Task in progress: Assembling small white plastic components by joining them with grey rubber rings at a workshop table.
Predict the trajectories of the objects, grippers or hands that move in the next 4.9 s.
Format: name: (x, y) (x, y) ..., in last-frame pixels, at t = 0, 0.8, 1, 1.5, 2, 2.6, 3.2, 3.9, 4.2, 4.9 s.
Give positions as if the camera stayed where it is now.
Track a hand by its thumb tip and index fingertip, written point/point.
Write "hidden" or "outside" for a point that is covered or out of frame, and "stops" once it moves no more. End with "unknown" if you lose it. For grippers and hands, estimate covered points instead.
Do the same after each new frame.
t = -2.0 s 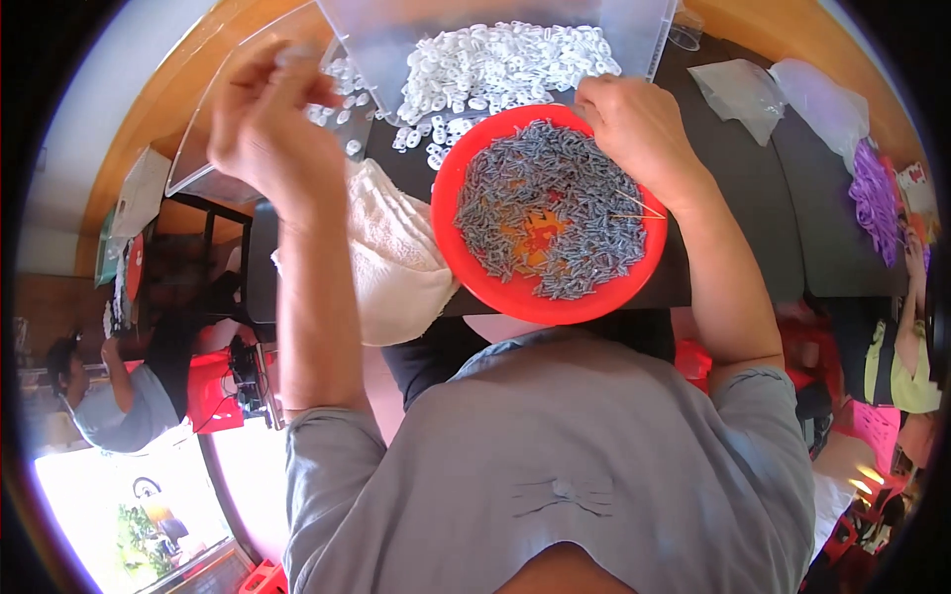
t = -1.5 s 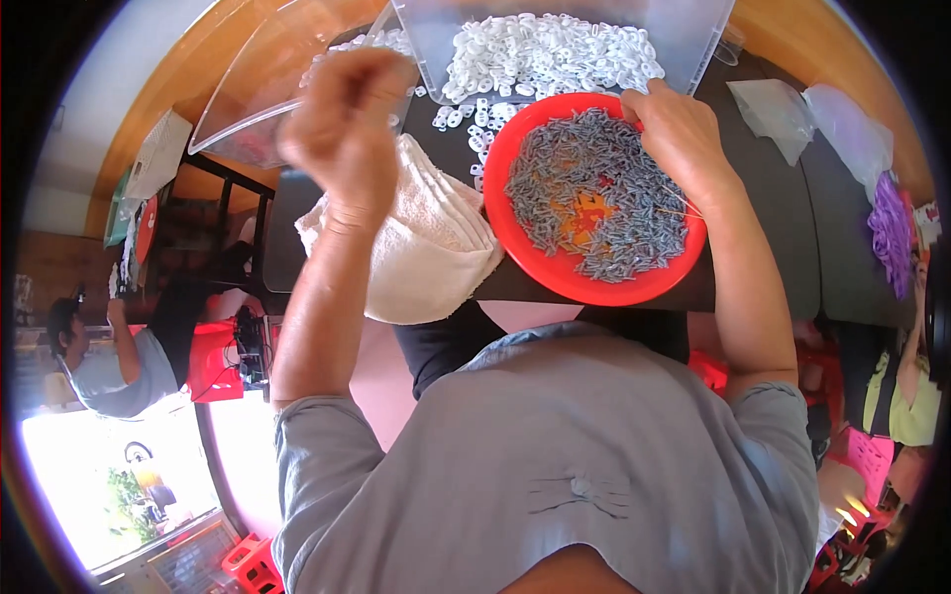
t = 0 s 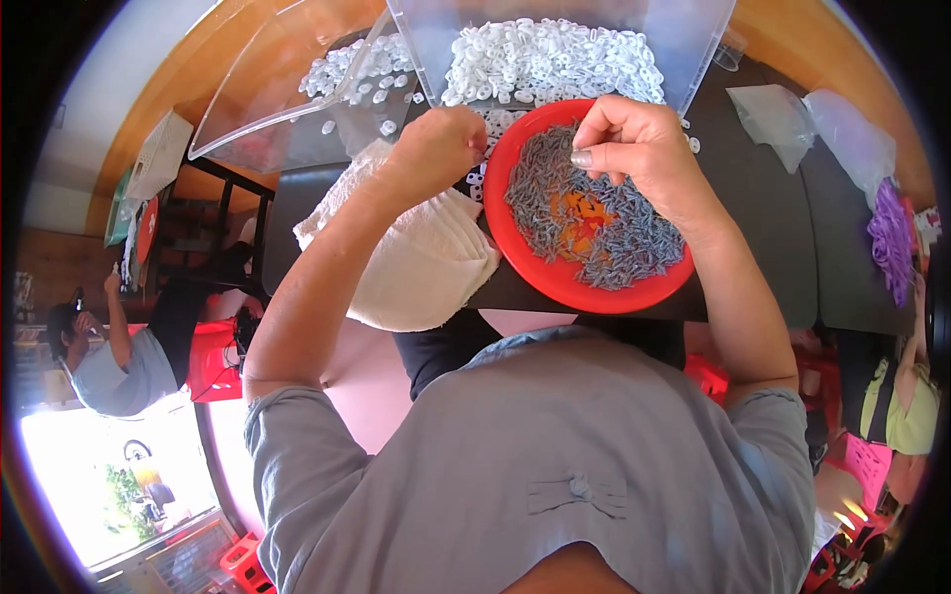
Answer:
small white plastic insert: hidden hidden (516, 124) (585, 111) (580, 115) (582, 116) (582, 118) (569, 112) (571, 112) (583, 119)
small grey rubber ring: (575, 150) (580, 132) (586, 126) (594, 116) (592, 119) (591, 122) (590, 126) hidden hidden hidden
left hand: (477, 152)/(476, 145) (474, 159)/(469, 148) (507, 132)/(509, 125) (581, 115)/(582, 116) (581, 119)/(582, 125) (583, 120)/(584, 127) (582, 124)/(582, 130) (571, 116)/(574, 122) (572, 116)/(575, 122) (583, 123)/(581, 133)
right hand: (584, 155)/(587, 151) (592, 135)/(581, 132) (598, 129)/(585, 125) (606, 117)/(594, 109) (608, 118)/(591, 110) (606, 119)/(598, 110) (607, 121)/(600, 114) (602, 114)/(592, 100) (598, 117)/(595, 111) (598, 116)/(601, 119)

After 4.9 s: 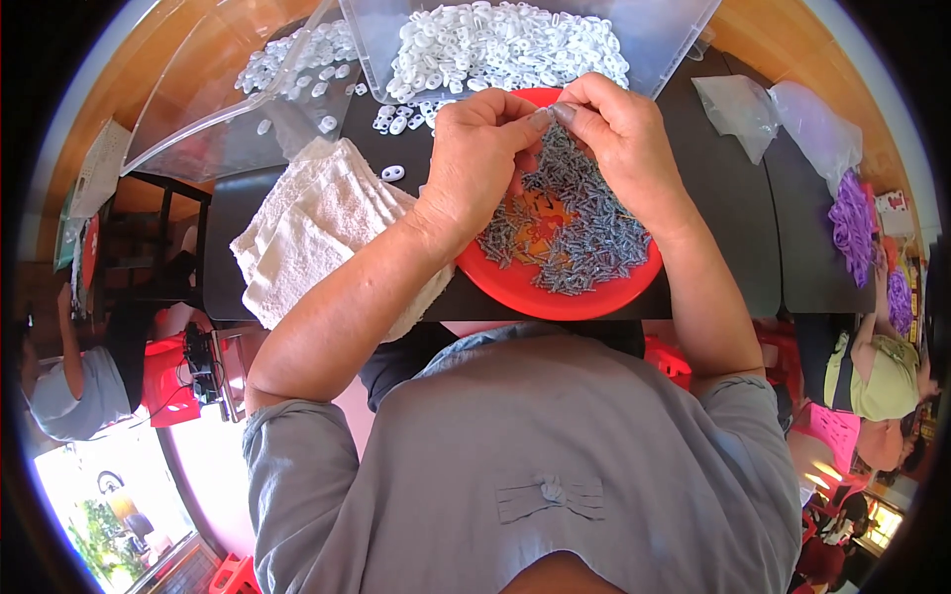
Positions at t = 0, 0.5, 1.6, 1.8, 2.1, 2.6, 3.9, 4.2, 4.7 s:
small white plastic insert: (544, 111) (545, 112) hidden hidden hidden hidden (569, 84) (571, 86) (577, 88)
white oval plastic shell: hidden hidden (374, 82) (503, 67) (511, 91) (522, 125) (595, 79) (595, 79) (584, 84)
left hand: (543, 116)/(540, 126) (543, 118)/(543, 128) (558, 119)/(560, 120) (530, 88)/(546, 97) (523, 49)/(546, 56) (527, 67)/(543, 70) (567, 87)/(566, 95) (567, 90)/(567, 95) (573, 92)/(574, 98)
right hand: (560, 108)/(563, 111) (555, 116)/(552, 122) (397, 87)/(389, 73) (519, 68)/(507, 55) (542, 116)/(526, 102) (525, 133)/(520, 118) (608, 80)/(598, 85) (608, 80)/(596, 84) (601, 85)/(586, 91)

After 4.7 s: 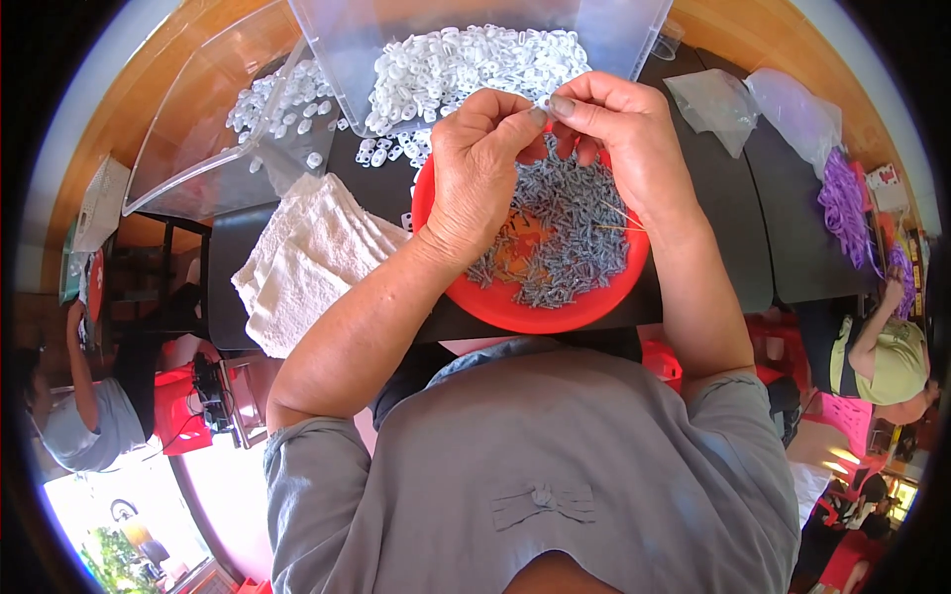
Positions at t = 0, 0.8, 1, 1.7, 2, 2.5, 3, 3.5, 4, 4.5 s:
white oval plastic shell: (547, 102) (555, 130) (549, 130) (545, 131) (537, 130) (542, 121) hidden hidden hidden hidden
small grey rubber ring: hidden hidden hidden hidden hidden hidden hidden (509, 196) (507, 177) (526, 141)
left hand: (536, 112)/(539, 117) (571, 154)/(561, 116) (567, 150)/(551, 122) (565, 149)/(548, 122) (562, 146)/(546, 124) (563, 143)/(548, 111) (211, 54)/(185, 49) (404, 217)/(402, 201) (404, 213)/(394, 206) (509, 156)/(508, 144)
right hand: (562, 102)/(549, 109) (567, 115)/(563, 137) (564, 114)/(558, 139) (558, 117)/(556, 139) (557, 117)/(552, 141) (565, 103)/(553, 125) (538, 257)/(526, 239) (528, 185)/(526, 182) (528, 175)/(523, 171) (547, 137)/(520, 114)

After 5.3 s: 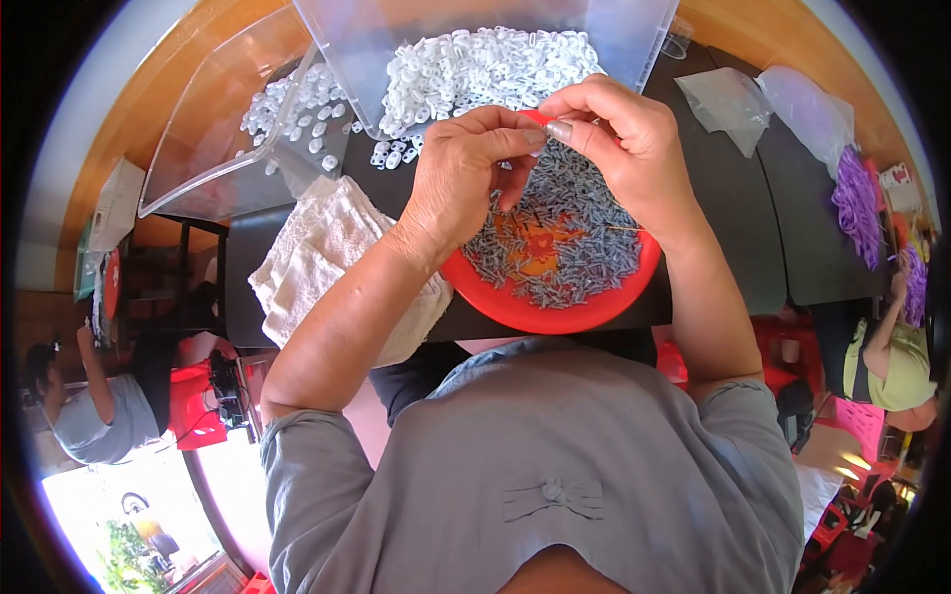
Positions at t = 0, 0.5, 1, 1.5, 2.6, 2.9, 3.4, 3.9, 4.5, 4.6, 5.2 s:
small white plastic insert: (538, 148) (539, 154) (529, 134) (535, 128) (525, 126) (525, 132) (516, 127) (526, 132) hidden hidden hidden
left hand: (533, 130)/(538, 138) (533, 134)/(543, 137) (533, 142)/(528, 120) (534, 131)/(535, 138) (520, 129)/(529, 133) (522, 137)/(527, 143) (516, 131)/(522, 139) (529, 142)/(530, 150) (532, 117)/(529, 111) (545, 116)/(538, 109) (592, 151)/(588, 138)
right hand: (564, 123)/(555, 111) (562, 128)/(559, 122) (545, 132)/(539, 124) (549, 125)/(544, 115) (545, 125)/(546, 120) (544, 132)/(543, 129) (555, 121)/(548, 109) (566, 138)/(544, 126) (581, 119)/(572, 91) (581, 91)/(568, 66) (421, 138)/(400, 131)

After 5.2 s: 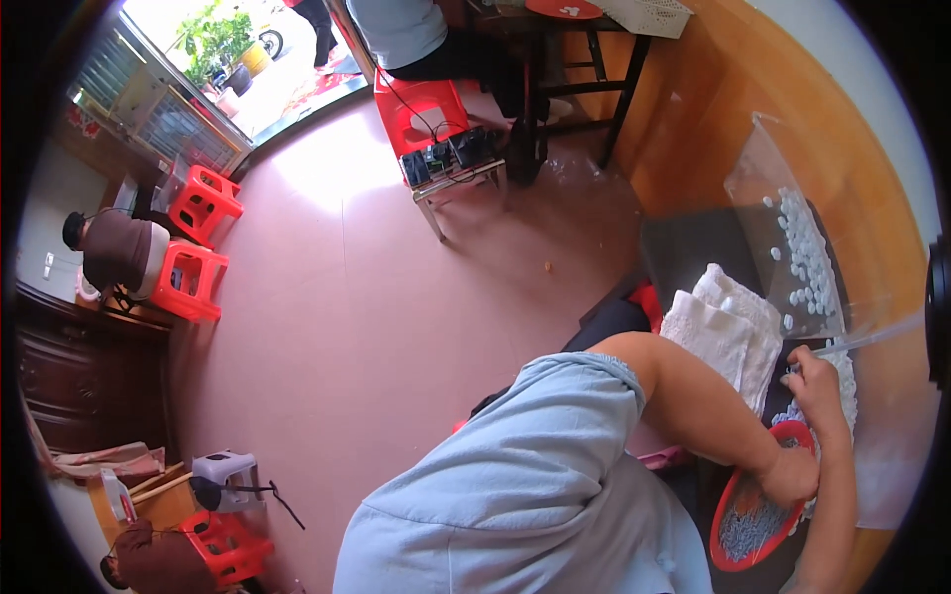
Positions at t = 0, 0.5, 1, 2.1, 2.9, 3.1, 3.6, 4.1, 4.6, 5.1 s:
white oval plastic shell: hidden hidden hidden (795, 454) (824, 484) (823, 483) stops
left hand: (786, 504)/(791, 496) (783, 502)/(789, 494) (808, 461)/(804, 458) (823, 447)/(823, 452) (822, 465)/(818, 464) (822, 467)/(819, 465) unknown
right hand: (793, 382)/(798, 365) (818, 383)/(816, 370) (832, 475)/(838, 457) (791, 464)/(797, 453) (826, 492)/(822, 484) (825, 490)/(821, 482) stops

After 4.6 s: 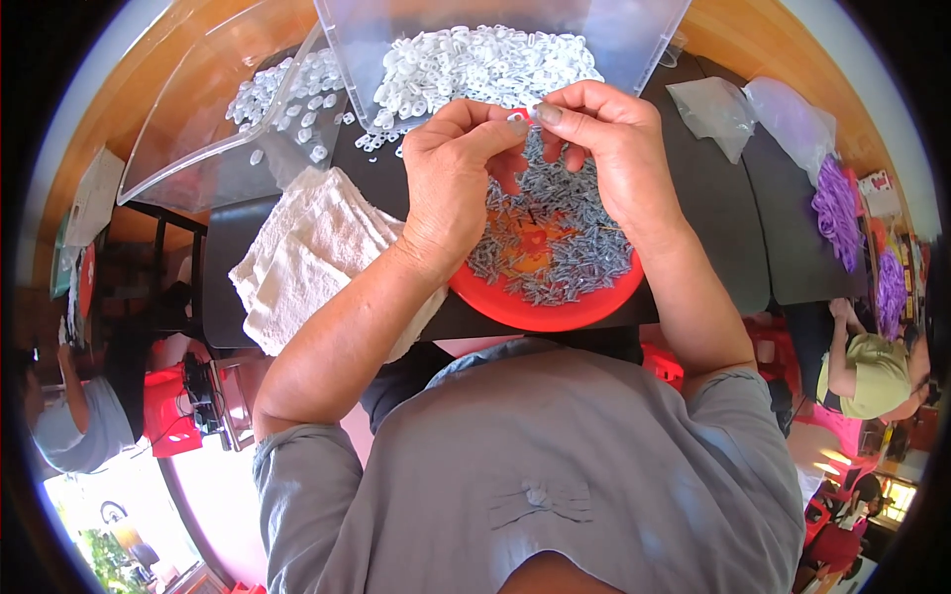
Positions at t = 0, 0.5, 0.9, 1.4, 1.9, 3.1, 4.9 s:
left hand: (517, 122)/(515, 127) (512, 125)/(511, 131) (508, 122)/(511, 128) (500, 124)/(504, 130) (495, 127)/(495, 130) (444, 117)/(449, 117) (457, 100)/(452, 100)
right hand: (547, 110)/(539, 113) (541, 113)/(533, 117) (533, 115)/(528, 119) (534, 108)/(532, 117) (540, 103)/(537, 99) (503, 124)/(499, 106) (555, 100)/(539, 91)

